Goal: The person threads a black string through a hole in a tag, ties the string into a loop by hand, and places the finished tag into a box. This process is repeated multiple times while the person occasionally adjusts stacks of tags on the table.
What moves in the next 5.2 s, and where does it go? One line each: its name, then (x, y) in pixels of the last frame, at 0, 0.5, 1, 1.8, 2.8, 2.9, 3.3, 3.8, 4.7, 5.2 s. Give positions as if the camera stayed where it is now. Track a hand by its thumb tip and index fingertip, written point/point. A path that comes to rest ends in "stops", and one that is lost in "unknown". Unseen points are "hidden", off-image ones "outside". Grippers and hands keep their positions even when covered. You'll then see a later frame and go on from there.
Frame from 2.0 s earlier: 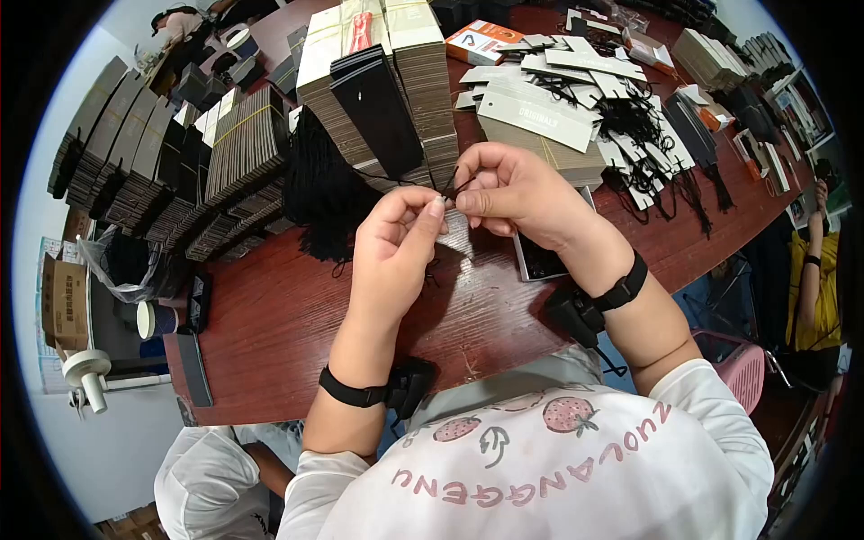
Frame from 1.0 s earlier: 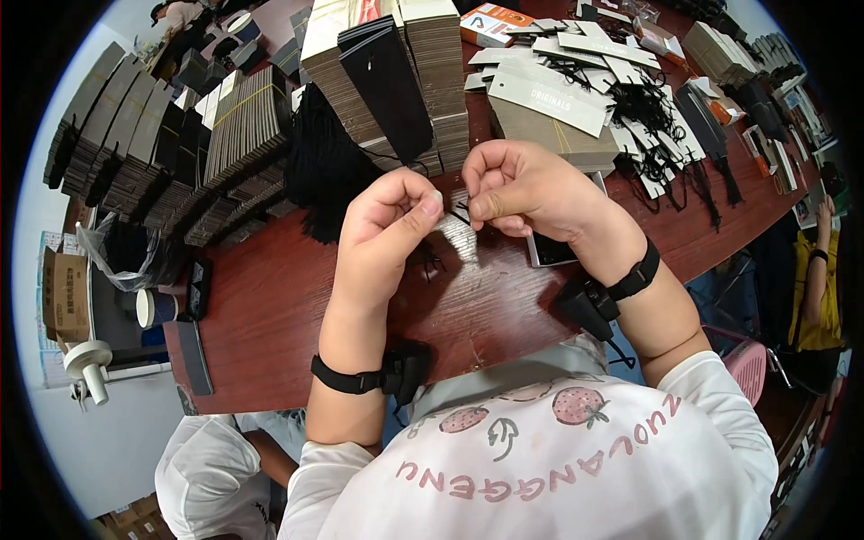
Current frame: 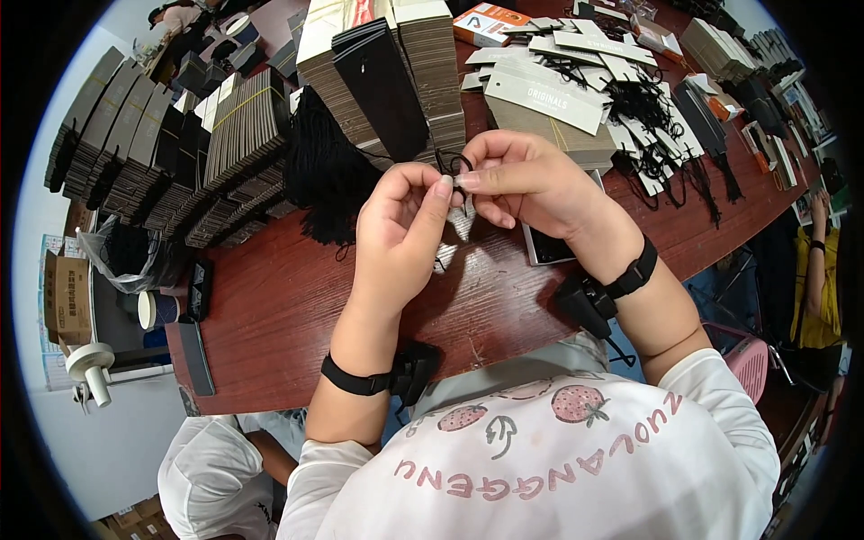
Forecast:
black string: (456, 173) (462, 173) (463, 169) (445, 176) (456, 183) (461, 186) (456, 181) (457, 189) (470, 199) (434, 173)
left hand: (450, 188)/(449, 185) (455, 191)/(455, 175) (453, 194)/(452, 185) (431, 176)/(439, 173) (441, 179)/(448, 182) (443, 180)/(448, 181) (445, 182)/(450, 183) (446, 184)/(454, 194) (472, 204)/(482, 194) (455, 189)/(467, 197)
right hand: (473, 177)/(474, 177) (480, 168)/(491, 162) (473, 180)/(491, 174) (481, 159)/(475, 132) (479, 179)/(477, 183) (480, 180)/(477, 183) (474, 178)/(470, 180) (473, 192)/(468, 190) (485, 230)/(484, 218) (546, 114)/(559, 97)

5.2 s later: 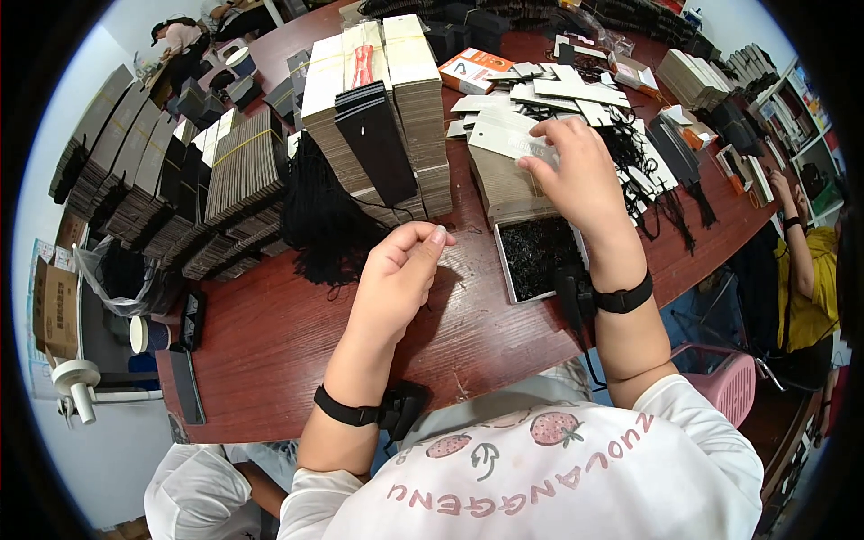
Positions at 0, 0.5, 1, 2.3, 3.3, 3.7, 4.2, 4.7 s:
white paper hang tag: (513, 139) (512, 141) (410, 166) (369, 164) (388, 228) (399, 213) (452, 214) (426, 296)
black string: (421, 220) (425, 208) (389, 207) (378, 171) (367, 191) (375, 170) (474, 161) (436, 233)
left hand: (440, 236)/(451, 242) (417, 226)/(432, 231) (378, 219)/(395, 211) (374, 209)/(396, 231) (365, 224)/(376, 261) (384, 232)/(409, 248) (405, 226)/(406, 218) (418, 249)/(406, 225)
right hand: (524, 162)/(536, 144) (543, 170)/(553, 147) (437, 170)/(444, 167) (387, 174)/(397, 152) (371, 177)/(370, 178) (389, 139)/(395, 169) (517, 134)/(501, 105) (434, 242)/(417, 234)

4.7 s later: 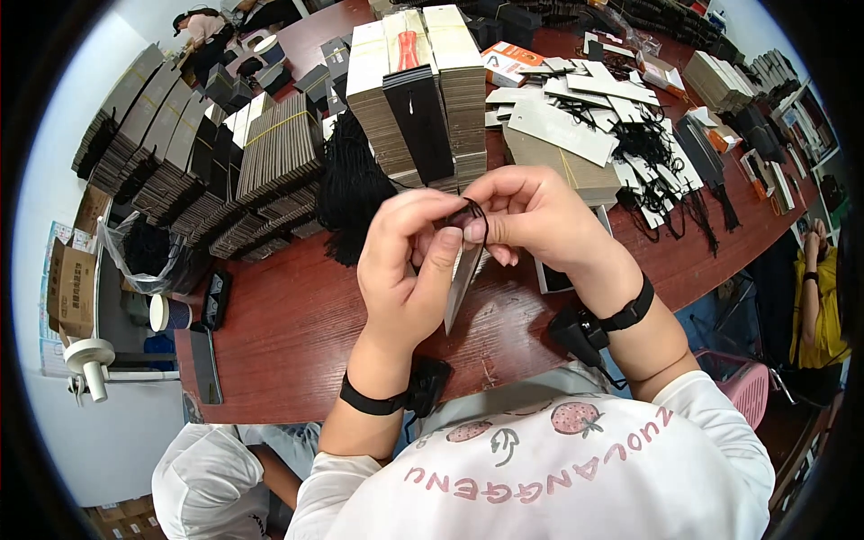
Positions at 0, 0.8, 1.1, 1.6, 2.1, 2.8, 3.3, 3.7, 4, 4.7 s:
white paper hang tag: (462, 278) (488, 237) (474, 231) (462, 227) (453, 226) (583, 78) hidden hidden hidden hidden
black string: (475, 216) (512, 201) (507, 198) (487, 214) (481, 207) hidden hidden hidden hidden hidden
black string: hidden hidden hidden hidden hidden (440, 222) (434, 216) (438, 215) (448, 226) (449, 243)
left hand: (457, 231)/(447, 206) (504, 253)/(492, 203) (498, 243)/(481, 193) (486, 237)/(471, 193) (476, 235)/(460, 191) (426, 193)/(419, 199) (418, 196)/(417, 196) (423, 187)/(423, 190) (442, 216)/(439, 212) (373, 195)/(387, 190)
right hand: (473, 225)/(456, 217) (564, 135)/(533, 127) (531, 167)/(509, 170) (497, 214)/(500, 234) (474, 213)/(486, 227) (649, 94)/(665, 90) (475, 217)/(473, 197) (463, 232)/(459, 203) (458, 238)/(454, 214) (480, 228)/(467, 230)

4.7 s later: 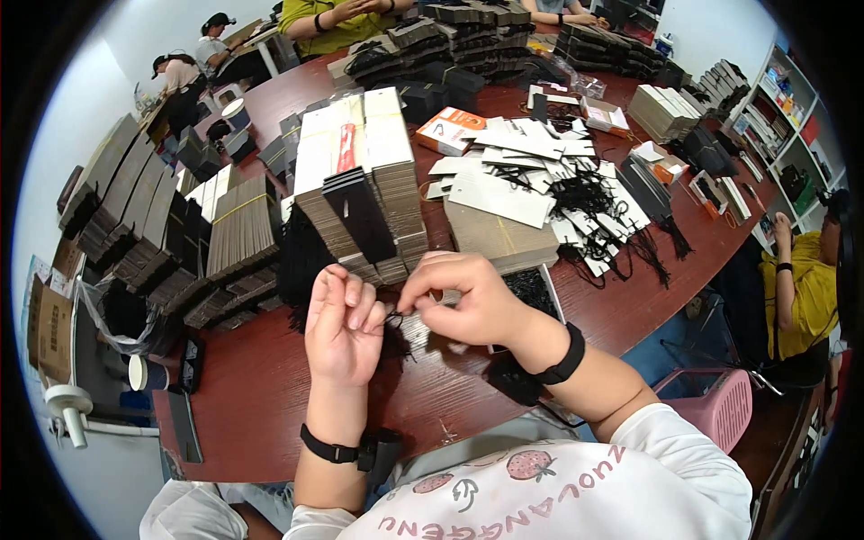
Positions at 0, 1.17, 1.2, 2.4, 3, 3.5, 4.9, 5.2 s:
black string: (396, 317) (428, 295) (428, 294) (418, 310) (416, 298) (420, 276) stops
left hand: (327, 276)/(338, 272) (404, 294)/(406, 278) (410, 295)/(412, 282) (417, 299)/(415, 289) (409, 296)/(406, 289) (378, 282)/(415, 272) (406, 290)/(414, 285) (407, 287)/(412, 281)
right hand: (423, 302)/(411, 304) (415, 322)/(430, 323) (413, 328)/(432, 326) (411, 336)/(426, 322) (410, 316)/(413, 296) (415, 287)/(410, 284) (422, 275)/(416, 273) (466, 258)/(466, 257)

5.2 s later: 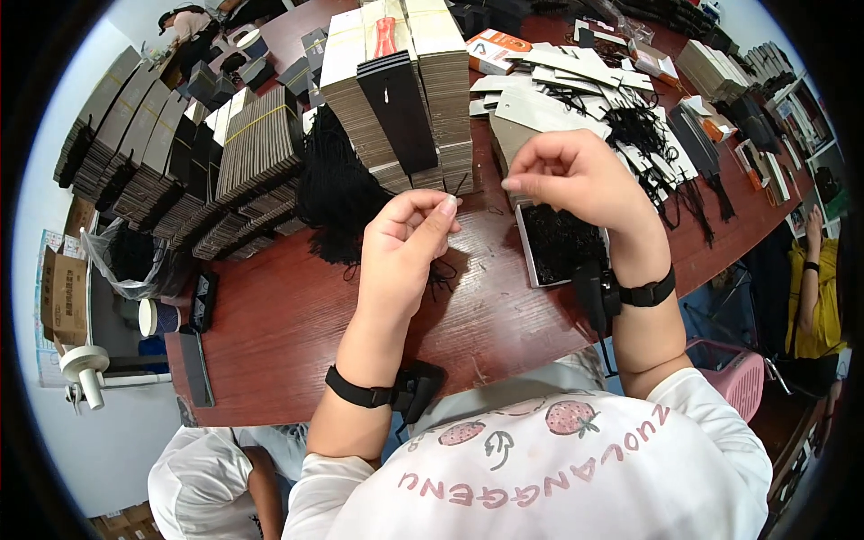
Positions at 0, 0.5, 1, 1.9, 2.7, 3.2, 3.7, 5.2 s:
black string: (458, 188) (457, 190) (459, 191) (471, 194) (468, 197) (489, 245) (469, 222) (503, 183)
left hand: (447, 205)/(452, 200) (447, 207)/(452, 201) (447, 208)/(453, 203) (450, 211)/(455, 206) (456, 213)/(462, 209) (478, 247)/(478, 241) (459, 224)/(460, 210) (448, 221)/(443, 213)
right hand: (519, 175)/(518, 175) (553, 250)/(545, 241) (502, 196)/(493, 188) (488, 183)/(475, 185) (476, 196)/(456, 190) (503, 223)/(491, 219) (465, 247)/(462, 236) (470, 201)/(464, 196)

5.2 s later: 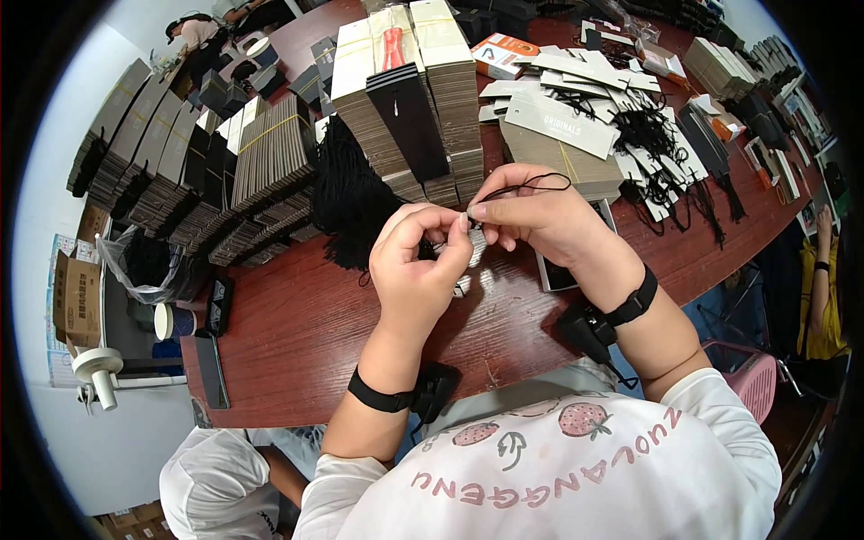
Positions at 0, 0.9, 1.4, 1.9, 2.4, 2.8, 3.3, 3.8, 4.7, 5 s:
black string: (513, 189) (518, 214) (516, 213) (457, 205) (464, 210) (466, 211) (463, 213) (473, 223) (479, 250) (493, 220)
left hand: (460, 227)/(455, 219) (468, 226)/(466, 220) (453, 209)/(460, 210) (444, 205)/(452, 207) (451, 210)/(455, 209) (456, 213)/(460, 212) (446, 208)/(457, 211) (460, 216)/(470, 223) (478, 230)/(476, 241) (481, 231)/(485, 241)
right hand: (480, 208)/(475, 203) (489, 218)/(494, 209) (484, 219)/(484, 210) (491, 191)/(488, 163) (490, 207)/(488, 205) (483, 211)/(479, 211) (486, 207)/(485, 210) (484, 213)/(482, 220) (487, 260)/(488, 259) (517, 199)/(517, 194)

